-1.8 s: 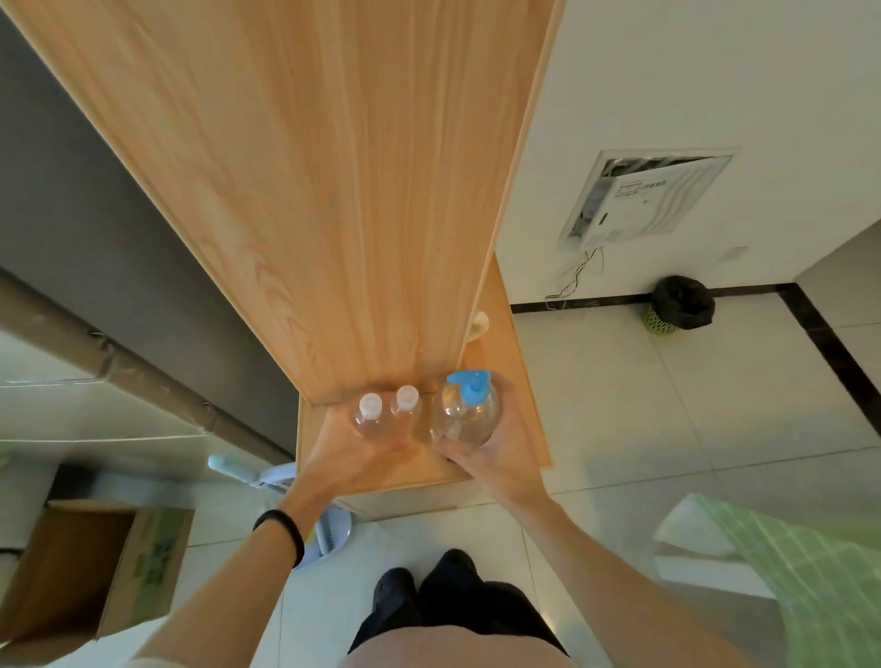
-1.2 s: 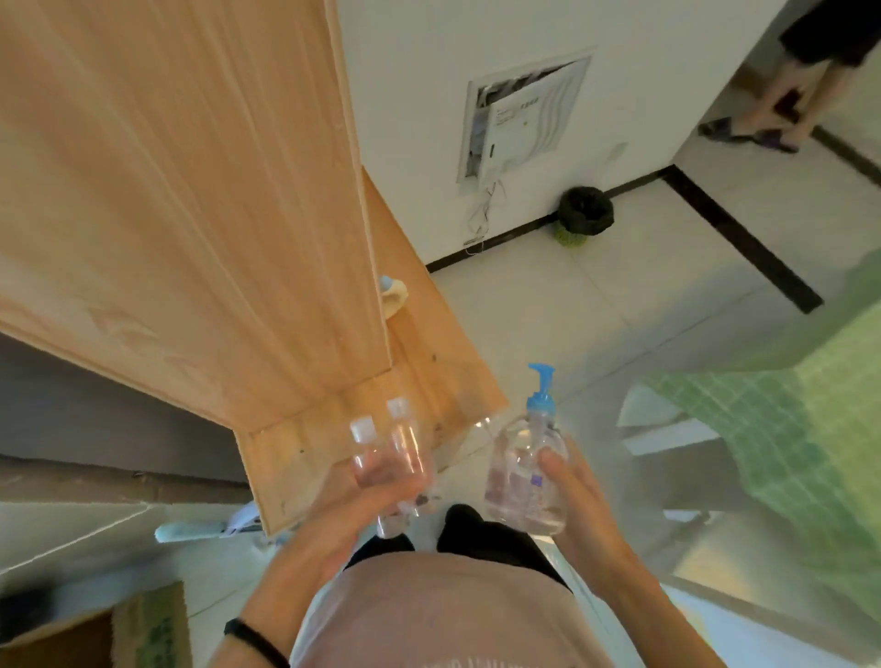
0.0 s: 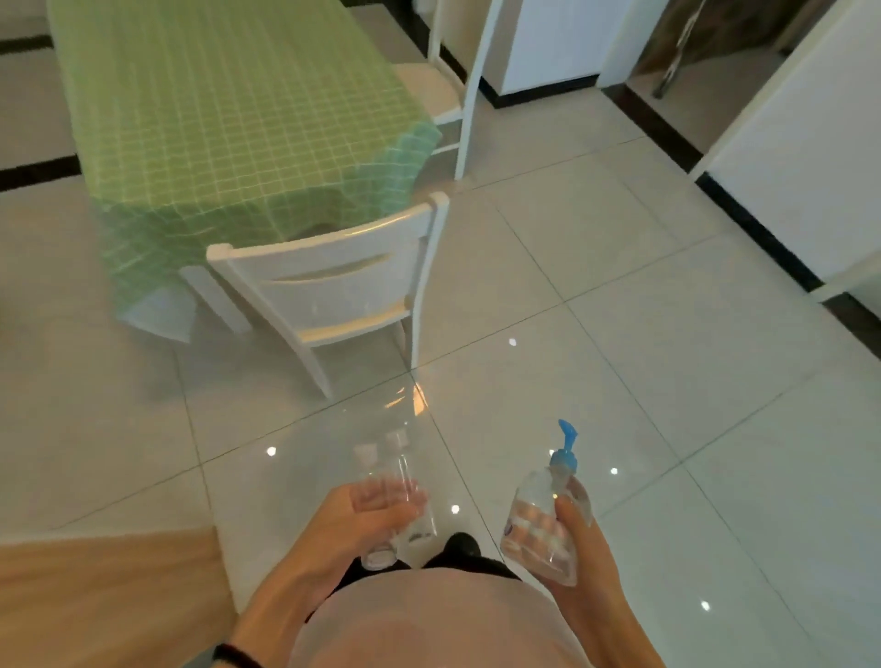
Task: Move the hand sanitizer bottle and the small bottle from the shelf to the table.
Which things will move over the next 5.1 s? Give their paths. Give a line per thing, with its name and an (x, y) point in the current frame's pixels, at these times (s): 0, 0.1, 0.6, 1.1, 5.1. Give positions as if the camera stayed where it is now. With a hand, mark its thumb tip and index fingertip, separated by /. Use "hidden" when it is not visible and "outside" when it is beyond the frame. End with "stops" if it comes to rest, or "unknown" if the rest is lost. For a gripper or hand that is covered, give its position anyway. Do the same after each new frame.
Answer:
clear hand sanitizer bottle with blue pump: (545, 521) (603, 525) (703, 465) (728, 265) hidden
small clear plastic bottle: (373, 510) (435, 495) (544, 385) (607, 226) hidden
small clear plastic bottle: (410, 489) (470, 480) (579, 373) (635, 215) hidden
small translucent white bottle cap: (366, 455) (432, 442) (546, 345) (610, 189) hidden
small translucent white bottle cap: (398, 439) (462, 430) (578, 336) (637, 187) hidden
left hand: (423, 508)/(420, 484) (485, 498)/(475, 477) (598, 399)/(565, 393) (644, 226)/(625, 232) unknown
right hand: (550, 497)/(540, 476) (610, 504)/(597, 480) (711, 447)/(696, 438) (730, 255)/(718, 262) unknown

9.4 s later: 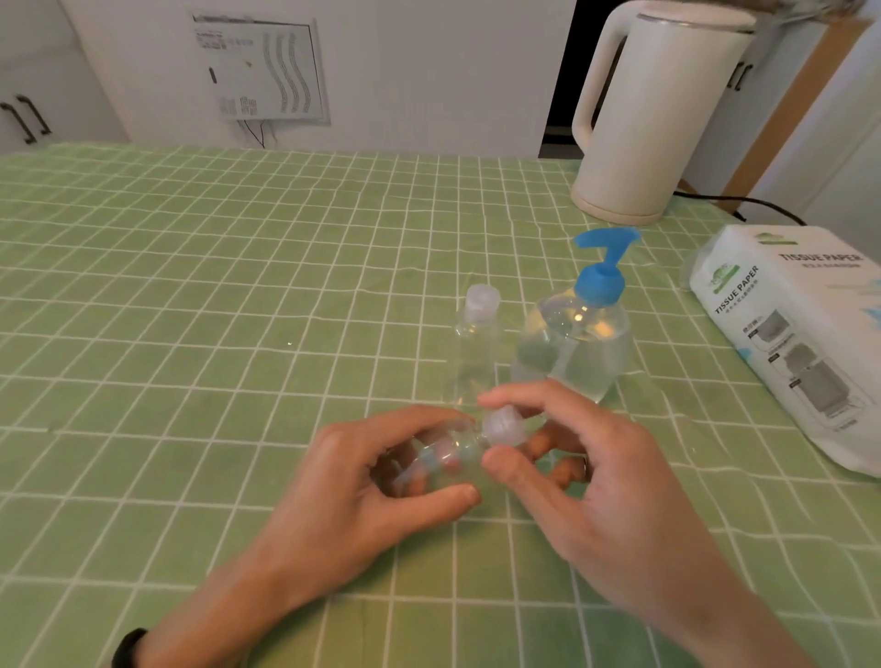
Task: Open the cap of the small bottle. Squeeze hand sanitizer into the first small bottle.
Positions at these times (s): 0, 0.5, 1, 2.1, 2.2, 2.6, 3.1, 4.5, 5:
small clear plastic bottle: (438, 457) (319, 359) (257, 343) stops
small clear plastic bottle: (476, 350) (476, 350) (476, 350) (477, 352) (481, 381) (488, 441) (478, 429) (456, 368) (465, 358)
small translucent white bottle cap: (502, 427) (745, 315) (649, 394) hidden hidden (666, 392) stops
small translucent white bottle cap: (482, 302) (482, 302) (482, 302) (487, 311) (528, 344) (573, 409) (570, 391) (701, 392) (701, 392)
left hand: (477, 494)/(477, 426) (350, 361)/(334, 318) (270, 343)/(249, 278) (501, 385)/(477, 341) (514, 413)/(487, 365) (517, 469)/(511, 415) (496, 446)/(496, 406) (460, 390)/(471, 360) (470, 382)/(470, 337)
right hand: (480, 461)/(477, 406) (725, 312)/(714, 301) (630, 409)/(638, 374) (572, 391)/(569, 379) (568, 402)/(559, 366) (560, 401)/(549, 421) (554, 420)/(560, 332) (720, 292)/(695, 295) (568, 180)/(541, 207)

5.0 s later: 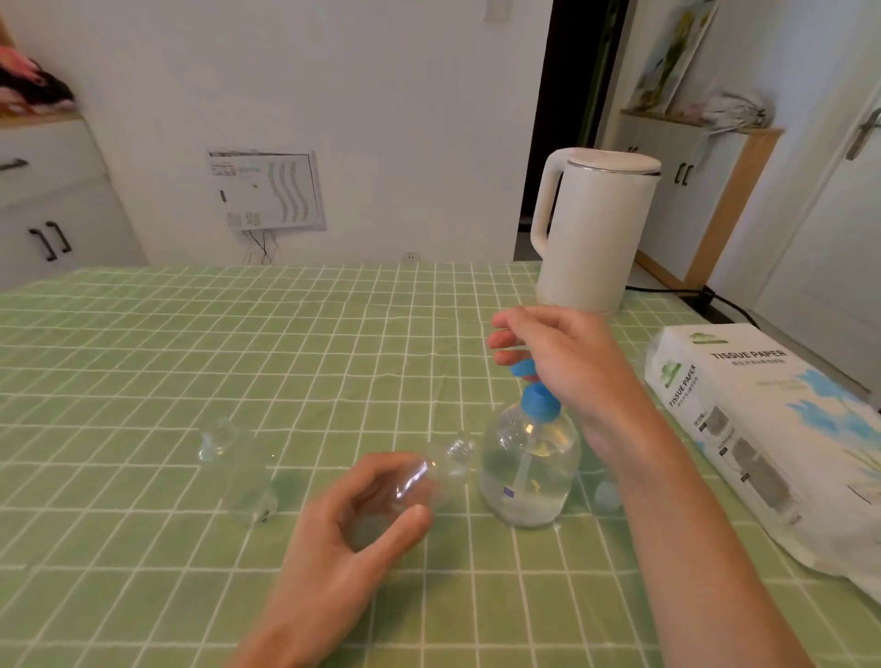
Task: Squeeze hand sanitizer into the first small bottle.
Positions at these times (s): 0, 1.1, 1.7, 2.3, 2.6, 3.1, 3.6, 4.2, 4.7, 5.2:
clear hand sanitizer bottle with blue pump: (530, 457) (517, 447) (512, 451) (512, 453) (509, 453) stops
small clear plastic bottle: (420, 481) (453, 412) (446, 412) (447, 412) (447, 414) (453, 418) (451, 416) (443, 410) stops
left hand: (426, 503)/(428, 457) (461, 419)/(461, 375) (457, 421)/(452, 371) (461, 428)/(449, 374) (462, 428)/(449, 379) (474, 435)/(459, 386) (473, 433)/(459, 374) (465, 428)/(449, 371) (459, 431)/(448, 373) (472, 430)/(450, 374)
right hand: (507, 311)/(488, 333) (543, 336)/(513, 417) (545, 350)/(517, 422) (546, 350)/(514, 425) (541, 349)/(509, 426) (532, 360)/(516, 420) (532, 351)/(523, 425) (538, 356)/(509, 427) (541, 352)/(506, 423) (540, 347)/(504, 425)

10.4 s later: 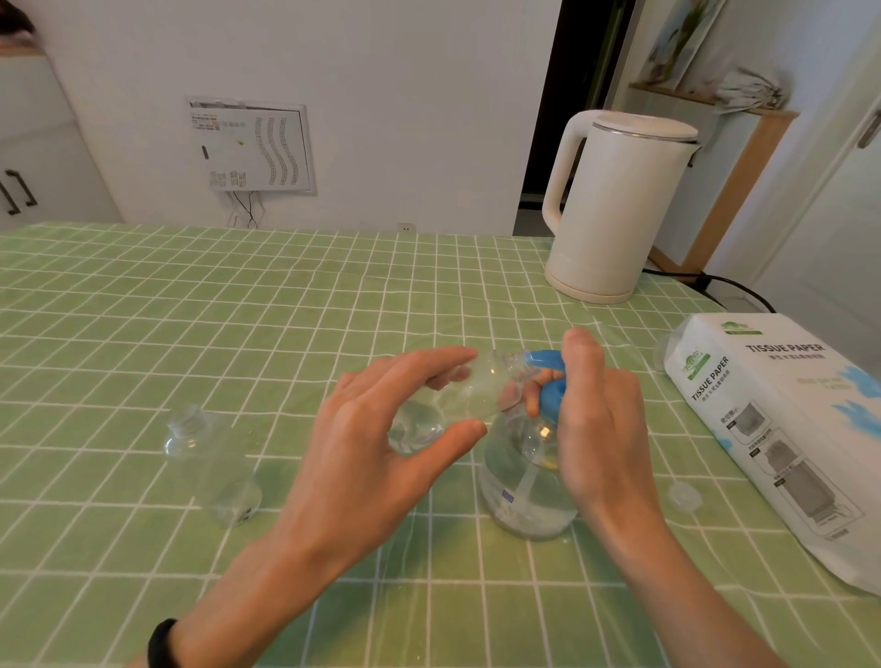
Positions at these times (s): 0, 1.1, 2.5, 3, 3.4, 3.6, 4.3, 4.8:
right hand: (576, 335)/(533, 425) (577, 337)/(530, 421) (572, 338)/(529, 423) (580, 331)/(527, 420) (565, 352)/(534, 421) (574, 333)/(530, 419) stops

